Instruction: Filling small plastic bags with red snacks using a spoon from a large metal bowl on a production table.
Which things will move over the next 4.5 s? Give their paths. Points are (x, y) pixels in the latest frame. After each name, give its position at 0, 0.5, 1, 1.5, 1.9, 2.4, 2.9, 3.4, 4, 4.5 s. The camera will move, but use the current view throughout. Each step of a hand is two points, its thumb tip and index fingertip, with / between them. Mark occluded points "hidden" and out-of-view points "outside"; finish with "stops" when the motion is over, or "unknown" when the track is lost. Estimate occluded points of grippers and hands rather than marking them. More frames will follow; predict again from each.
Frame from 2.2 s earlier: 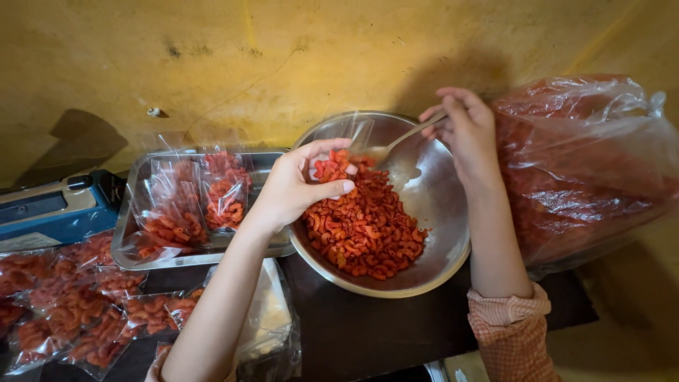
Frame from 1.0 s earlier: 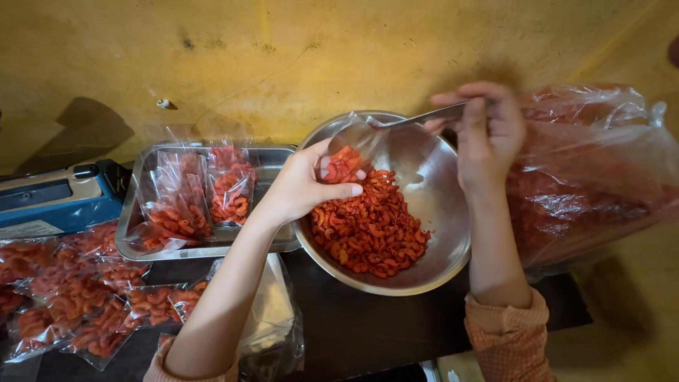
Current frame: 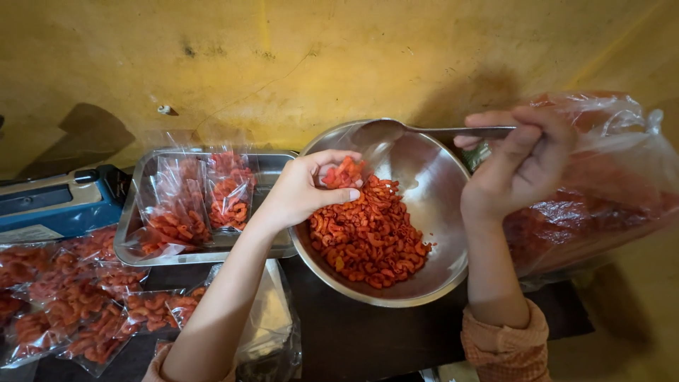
metal spoon: (437, 131) (422, 137) (411, 144) (424, 135) (453, 123) (406, 160) (398, 160) (391, 160) (392, 159) (435, 115)
small clear plastic snack bag: (346, 168) (345, 170) (346, 176) (347, 172) (335, 163) (336, 153) (334, 153) (332, 154) (332, 155) (346, 167)
left hand: (359, 195)/(362, 158) (359, 196)/(362, 159) (355, 201)/(358, 168) (358, 201)/(360, 169) (353, 196)/(354, 137) (351, 190)/(348, 130) (350, 186)/(348, 131) (349, 185)/(347, 131) (349, 185)/(347, 129) (358, 200)/(359, 147)
right hand: (533, 127)/(521, 113) (502, 125)/(486, 109) (501, 123)/(481, 107) (514, 124)/(498, 105) (546, 95)/(529, 91) (438, 113)/(424, 122) (431, 119)/(418, 125) (422, 122)/(411, 128) (431, 122)/(419, 120) (510, 93)/(498, 92)

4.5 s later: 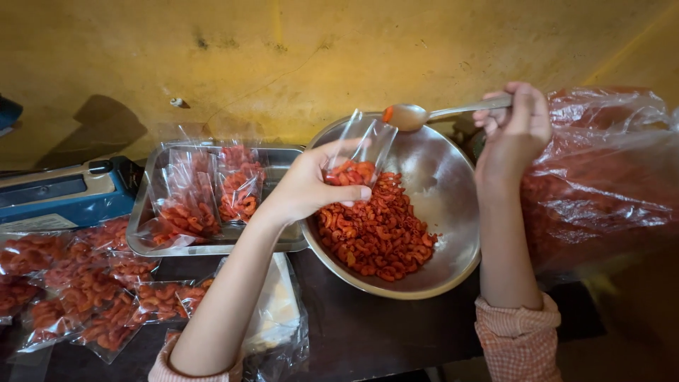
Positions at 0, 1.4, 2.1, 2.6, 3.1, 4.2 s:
metal spoon: (448, 110) (425, 139) (416, 144) (417, 154) (420, 155) (420, 168)
small clear plastic snack bag: (356, 162) (362, 160) (365, 158) (366, 156) (369, 162) (369, 155)
right hand: (527, 88)/(514, 87) (452, 99)/(442, 105) (445, 109)/(442, 104) (440, 116)/(445, 99) (444, 103)/(445, 89) (402, 137)/(403, 131)

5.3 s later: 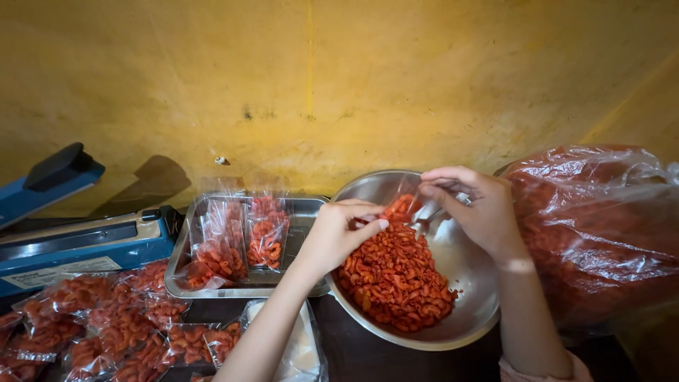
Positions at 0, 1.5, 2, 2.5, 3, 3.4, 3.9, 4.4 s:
small clear plastic snack bag: (400, 205) (255, 236) (259, 244) stops
left hand: (387, 226)/(390, 210) (240, 250)/(240, 239) (250, 322)/(245, 279) outside/(276, 375) (246, 378)/(266, 354) (247, 369)/(260, 361) (245, 375)/(261, 363) (263, 377)/(266, 366)
right hand: (425, 189)/(426, 175) (271, 242)/(259, 227) (276, 307)/(265, 271) (318, 375)/(309, 376) (280, 379)/(281, 365) (269, 379)/(270, 378) (259, 381)/(268, 381) (266, 376)/(270, 375)

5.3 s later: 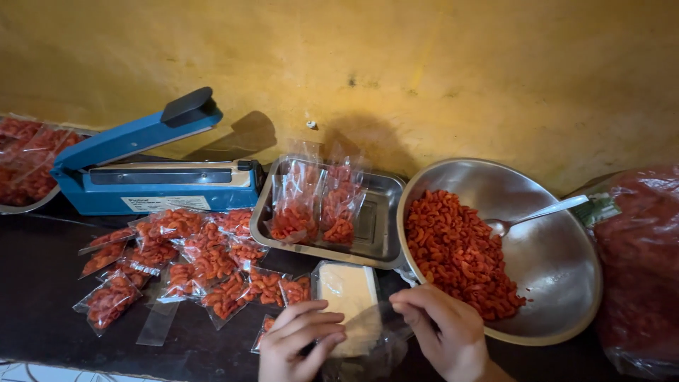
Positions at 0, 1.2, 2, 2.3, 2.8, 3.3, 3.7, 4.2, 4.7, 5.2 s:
small clear plastic snack bag: (366, 324) (479, 212) (477, 217) (478, 217) (483, 219) (481, 216) (483, 212) (472, 207) (468, 207) (454, 207)
left hand: (343, 332)/(343, 331) (473, 217)/(468, 219) (470, 213)/(475, 207) (463, 212)/(466, 194) (469, 214)/(470, 210) (467, 214)/(469, 209) (461, 213)/(462, 208) (456, 215)/(455, 210) (454, 217)/(453, 209) (450, 217)/(449, 212)
right hand: (397, 308)/(395, 300) (494, 215)/(504, 203) (487, 220)/(486, 217) (494, 212)/(494, 211) (498, 212)/(504, 204) (502, 219)/(497, 208) (509, 222)/(504, 197) (550, 193)/(569, 168) (547, 191)/(545, 177) (539, 181)/(530, 190)

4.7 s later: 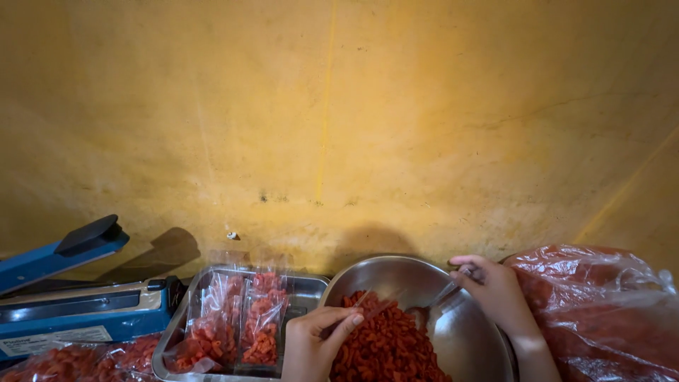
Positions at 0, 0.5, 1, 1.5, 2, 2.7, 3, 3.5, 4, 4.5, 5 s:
metal spoon: (441, 296) (448, 289) (433, 290) (421, 289) (410, 288) (449, 282) (442, 284) stops
right hand: (453, 277)/(449, 264) (442, 269)/(439, 277) (450, 266)/(441, 276) (448, 268)/(440, 269) (460, 259)/(449, 261) (517, 242)/(509, 247) (505, 245)/(493, 251) stops

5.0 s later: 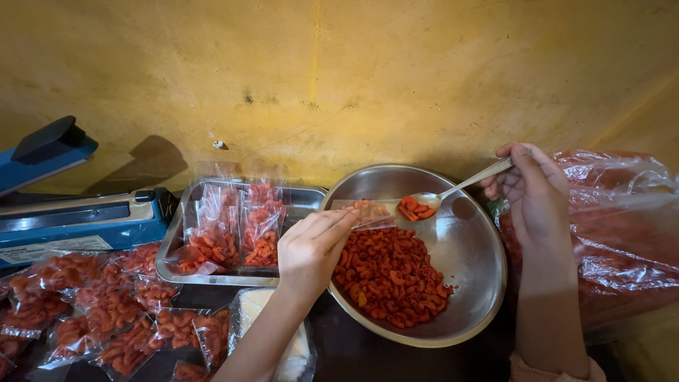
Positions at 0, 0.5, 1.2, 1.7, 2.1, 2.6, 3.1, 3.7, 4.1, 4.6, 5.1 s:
metal spoon: (459, 187) (451, 188) (417, 202) (471, 172) (444, 179) (425, 192) (414, 198) (405, 205) (409, 201) (405, 208) (406, 201)
small clear plastic snack bag: (366, 214) (369, 214) (369, 215) (351, 203) (347, 201) stops
left hand: (351, 220)/(356, 213) (352, 220)/(357, 213) (357, 227)/(364, 212) (343, 216)/(341, 200) (338, 209)/(333, 195) (340, 208)/(334, 194) (340, 209)/(335, 196) (340, 210)/(336, 196) (336, 209)/(334, 194) stops
right hand: (513, 152)/(501, 156) (499, 157)/(488, 162) (444, 196)/(437, 189) (546, 179)/(520, 168) (480, 162)/(471, 162) (451, 176)/(443, 175) (438, 181)/(427, 183) (437, 191)/(425, 191) (437, 191)/(425, 190) (432, 195)/(419, 198) (448, 181)/(433, 185)

